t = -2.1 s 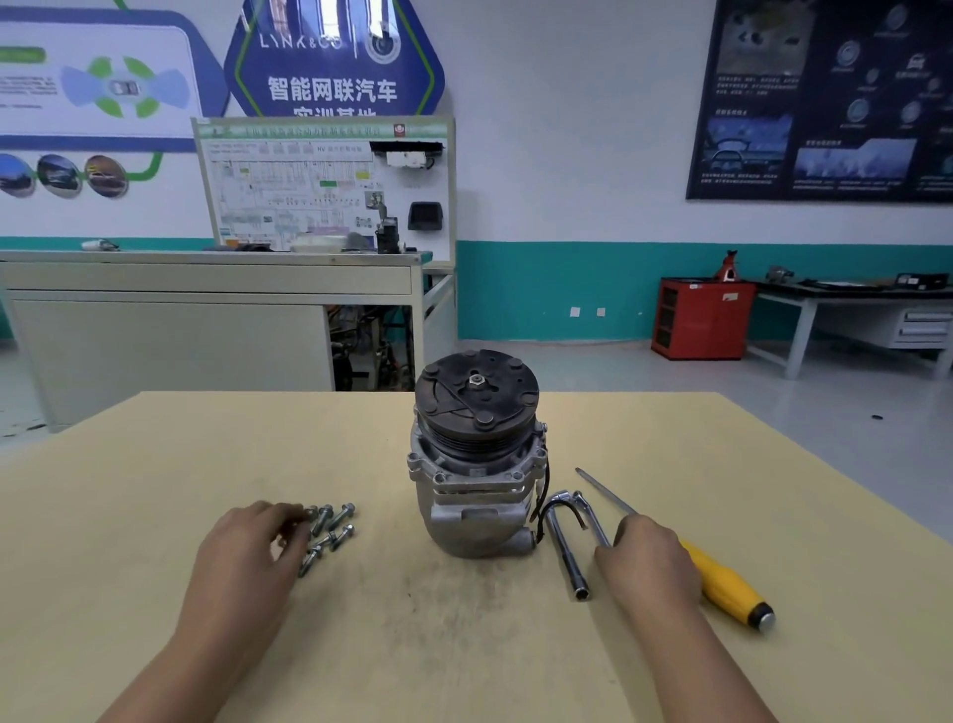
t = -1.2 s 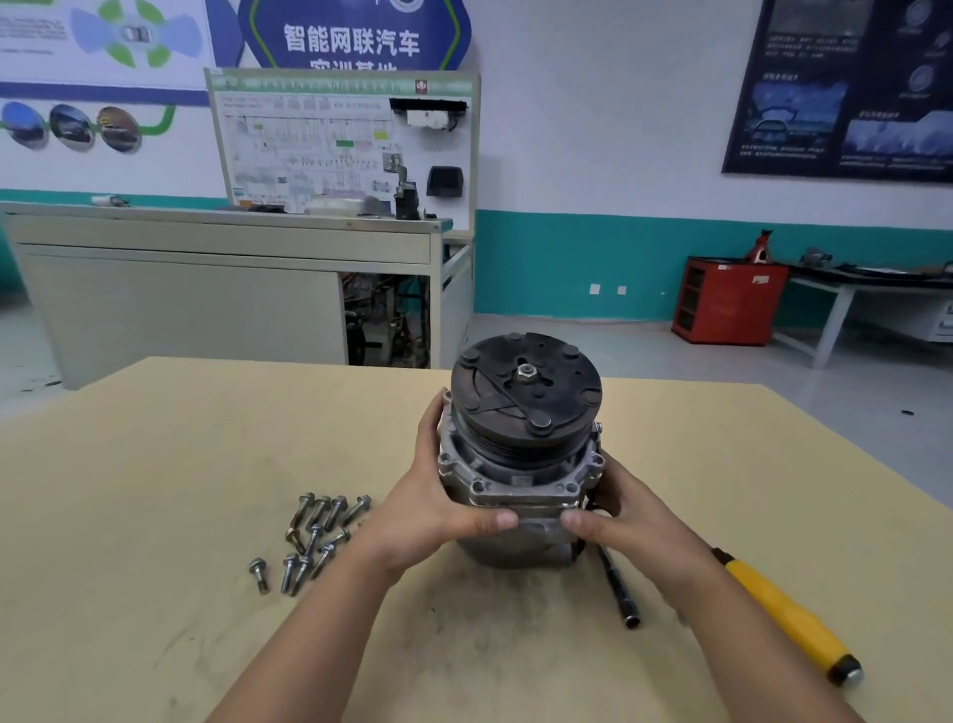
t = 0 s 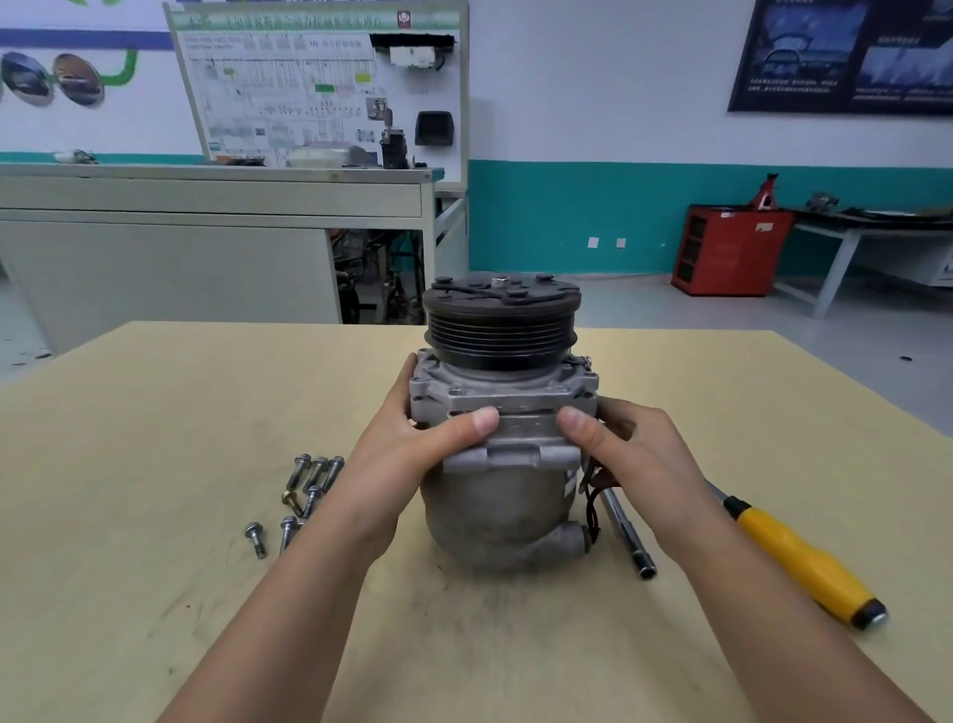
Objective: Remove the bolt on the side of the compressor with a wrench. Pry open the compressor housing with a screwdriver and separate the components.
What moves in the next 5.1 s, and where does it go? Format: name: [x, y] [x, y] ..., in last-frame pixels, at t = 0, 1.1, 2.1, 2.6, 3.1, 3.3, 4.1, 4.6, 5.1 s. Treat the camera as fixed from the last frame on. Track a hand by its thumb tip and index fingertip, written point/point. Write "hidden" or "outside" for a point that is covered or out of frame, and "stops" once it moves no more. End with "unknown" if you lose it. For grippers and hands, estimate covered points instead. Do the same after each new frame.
yellow-handled screwdriver: [744, 516] [736, 519] [891, 409] [891, 395] [886, 377] [848, 383] [788, 461] [760, 503] [746, 526]
left hand: [502, 425]/[473, 353] [437, 397]/[456, 383] [469, 406]/[431, 374] [527, 415]/[428, 356] [525, 409]/[423, 356] [523, 411]/[422, 357] [513, 413]/[421, 360] [516, 413]/[421, 358] [515, 415]/[430, 372]
right hand: [558, 411]/[541, 416] [747, 554]/[768, 522] outside outside outside outside [878, 515]/[867, 504] [807, 557]/[883, 578] [777, 568]/[839, 539]

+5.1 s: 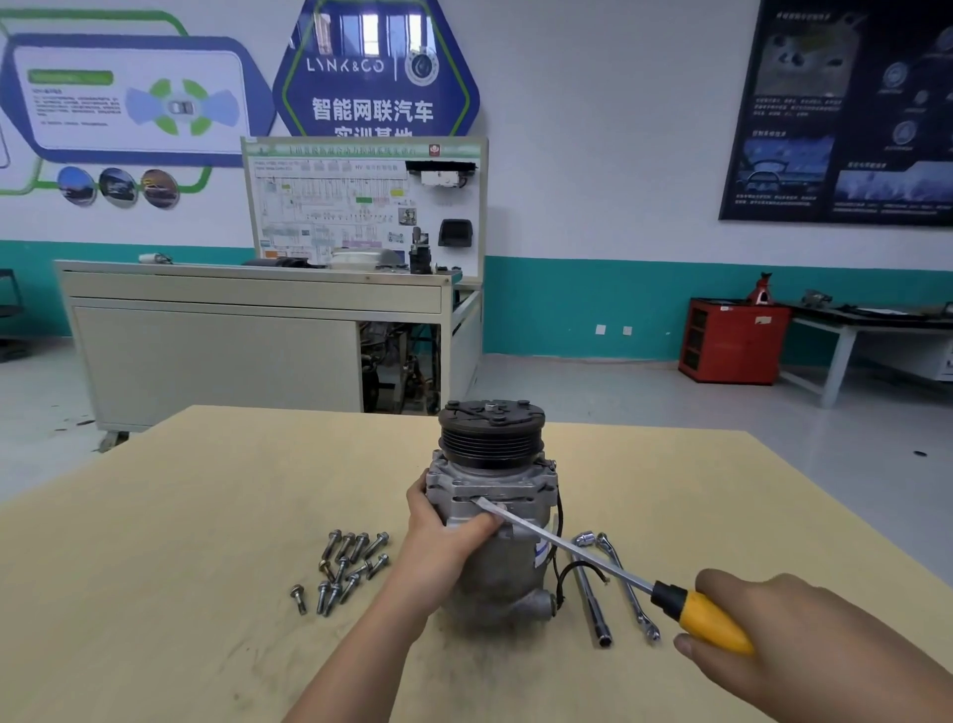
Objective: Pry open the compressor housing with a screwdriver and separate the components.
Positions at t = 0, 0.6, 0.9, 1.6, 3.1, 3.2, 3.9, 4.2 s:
yellow-handled screwdriver: [669, 599] [669, 603] [667, 607] [729, 613] [702, 666] [707, 663] [704, 667] [699, 673]
left hand: [500, 505]/[441, 469] [501, 503]/[440, 467] [499, 502]/[437, 466] [500, 501]/[439, 467] [501, 502]/[443, 472] [498, 500]/[443, 474] [557, 530]/[425, 460] [543, 517]/[419, 468]
right hand: [651, 617]/[691, 599] [654, 626]/[695, 600] [656, 629]/[697, 603] [712, 632]/[749, 650] [685, 680]/[726, 721] [694, 673]/[725, 708] [684, 663]/[734, 715] [681, 663]/outside

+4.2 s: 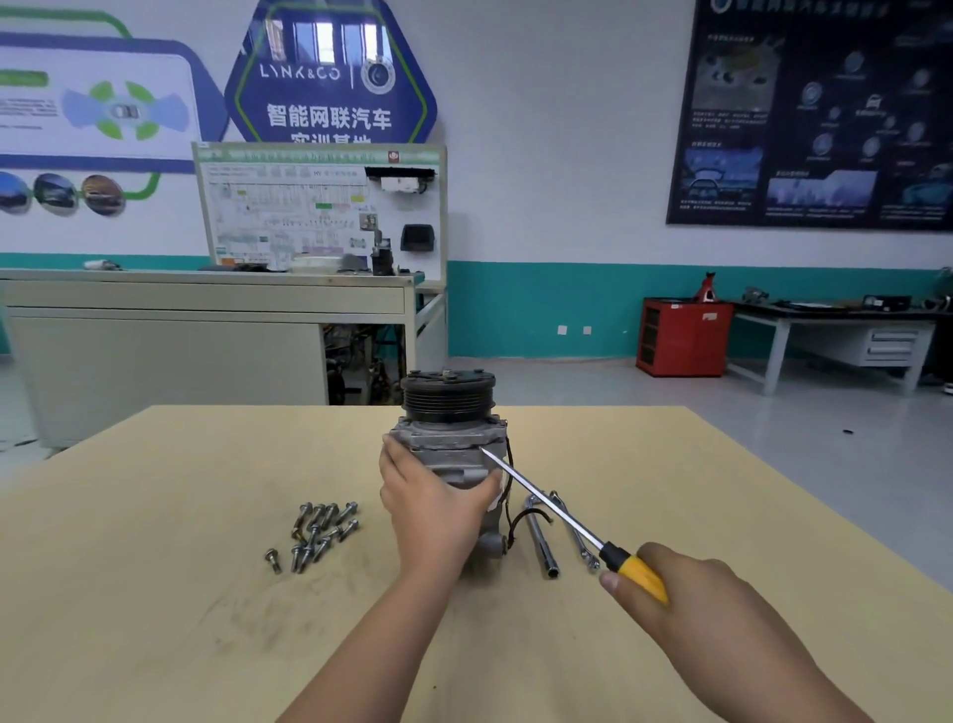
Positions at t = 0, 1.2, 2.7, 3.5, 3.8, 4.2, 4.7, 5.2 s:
yellow-handled screwdriver: [614, 558] [603, 579] [559, 497] [558, 535] [632, 504] [631, 470] [617, 500] [618, 520]
left hand: [494, 465]/[383, 430] [498, 475]/[381, 435] [471, 468]/[395, 399] [473, 469]/[390, 401] [465, 463]/[395, 399] [455, 465]/[395, 402] stops
right hand: [599, 551]/[646, 591] [585, 575]/[619, 586] [543, 496]/[597, 525] [532, 540]/[581, 548] [616, 517]/[656, 548] [622, 476]/[664, 504] [605, 505]/[647, 539] [607, 514]/[645, 551]

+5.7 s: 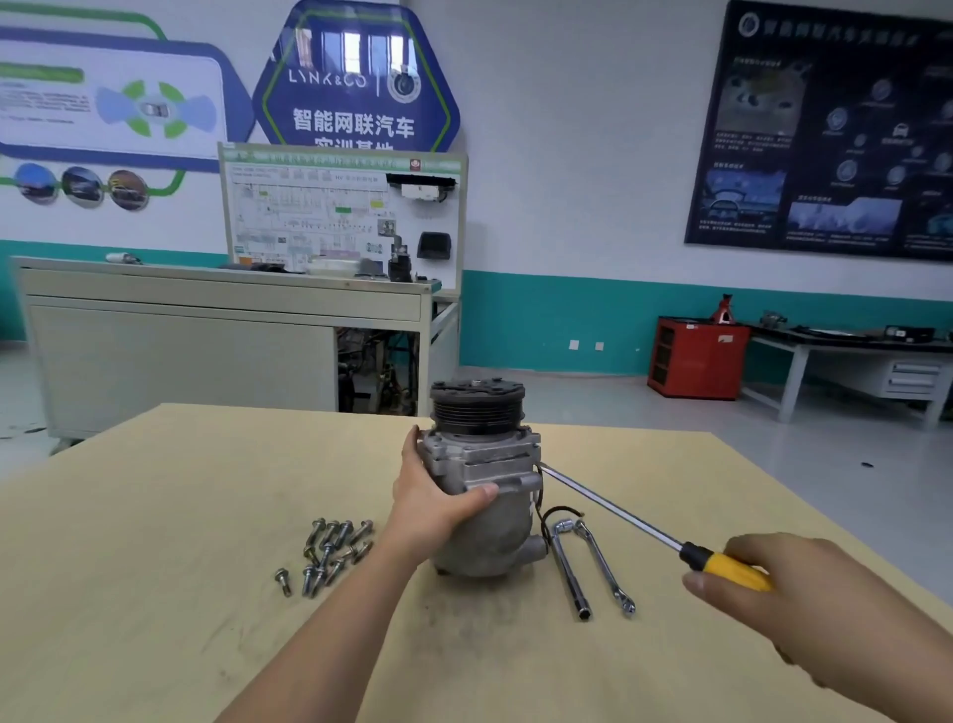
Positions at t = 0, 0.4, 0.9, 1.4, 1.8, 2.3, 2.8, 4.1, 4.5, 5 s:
black compressor pulley and rotor assembly: [478, 413] [475, 415] [471, 414] [470, 416] [477, 422] [476, 420] [476, 420] [492, 427] stops
silver compressor housing: [485, 522] [503, 526] [503, 522] [489, 513] [500, 524] [490, 531] [492, 533] [494, 535] [490, 546] [492, 545]
yellow-handled screwdriver: [694, 556] [618, 547] [614, 561] [642, 584] [644, 581] [607, 552] [610, 596] [660, 641] [676, 621] [599, 613]
left hand: [502, 483]/[419, 420] [529, 477]/[411, 435] [526, 478]/[400, 447] [543, 473]/[411, 473] [548, 512]/[441, 487] [489, 491]/[451, 478] [498, 492]/[427, 499] [526, 520]/[481, 528] [472, 499]/[423, 511] [475, 510]/[446, 531]
right hand: [673, 557]/[716, 593] [597, 545]/[640, 561] [594, 554]/[643, 571] [620, 588]/[677, 618] [623, 584]/[685, 609] [591, 550]/[647, 574] [584, 596]/[646, 604] [621, 648]/[675, 666] [651, 611]/[713, 627] [572, 600]/[622, 607]

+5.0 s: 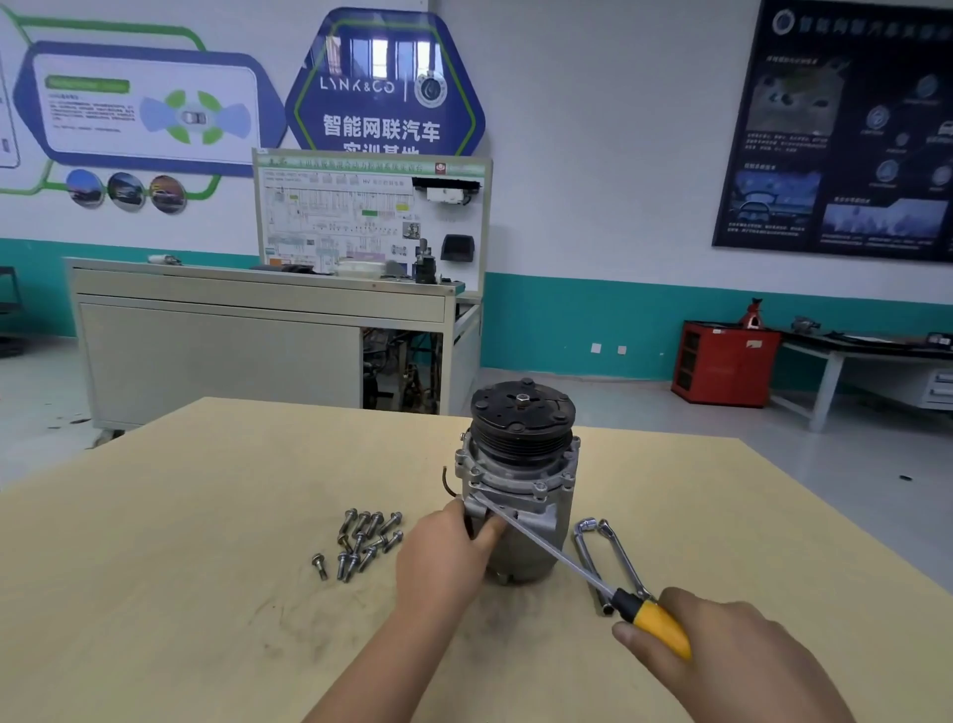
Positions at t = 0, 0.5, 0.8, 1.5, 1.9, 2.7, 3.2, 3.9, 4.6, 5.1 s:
yellow-handled screwdriver: [625, 604] [617, 614] [628, 616] [640, 587] [628, 557] [612, 598] [606, 608] [610, 596] [675, 633] [686, 557]
left hand: [502, 504]/[474, 524] [506, 504]/[472, 535] [512, 503]/[478, 532] [517, 499]/[468, 490] [522, 524]/[486, 454] [525, 516]/[485, 467] [529, 511]/[487, 462] [512, 497]/[474, 463] [512, 496]/[481, 467] [514, 500]/[465, 455]
right hand: [599, 589]/[648, 599] [586, 600]/[647, 615] [592, 614]/[654, 618] [614, 583]/[669, 593] [602, 565]/[651, 575] [579, 597]/[626, 592] [583, 586]/[629, 620] [599, 567]/[635, 591] [653, 635]/[698, 669] [692, 579]/[711, 600]

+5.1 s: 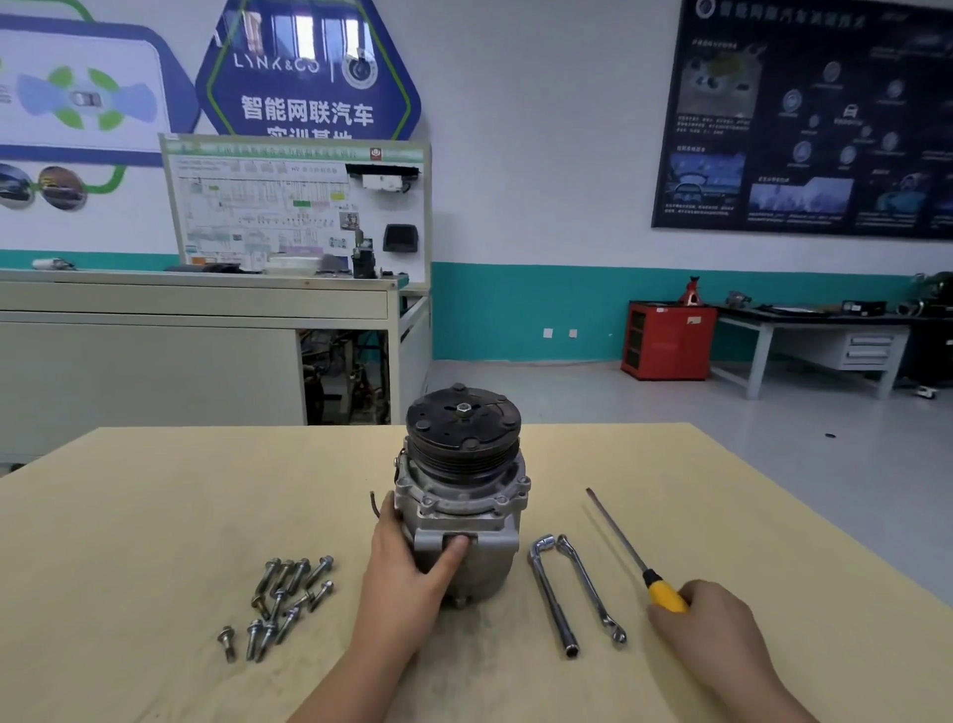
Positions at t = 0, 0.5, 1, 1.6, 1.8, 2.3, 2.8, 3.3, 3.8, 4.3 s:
black compressor pulley and rotor assembly: [463, 438] [464, 437] [466, 443] [468, 416] [469, 392] [459, 364] [447, 454] [441, 556] [439, 571] [438, 576]
silver compressor housing: [466, 559] [457, 537] stops
yellow-handled screwdriver: [652, 580] [635, 567] stops
left hand: [460, 535]/[402, 484] [432, 514]/[396, 447] [464, 475]/[455, 419] [461, 449]/[453, 388] [461, 418]/[452, 358] [456, 382]/[452, 317] [450, 466]/[438, 408] [442, 573]/[434, 498] [444, 596]/[430, 510] [449, 582]/[417, 513]
right hand: [659, 599]/[680, 623] [590, 515]/[621, 498] [469, 504]/[480, 419] [471, 479]/[480, 392] [469, 451]/[482, 363] [471, 424]/[481, 326] [463, 506]/[468, 408] [458, 621]/[461, 519] [453, 642]/[457, 528] [449, 614]/[470, 511]

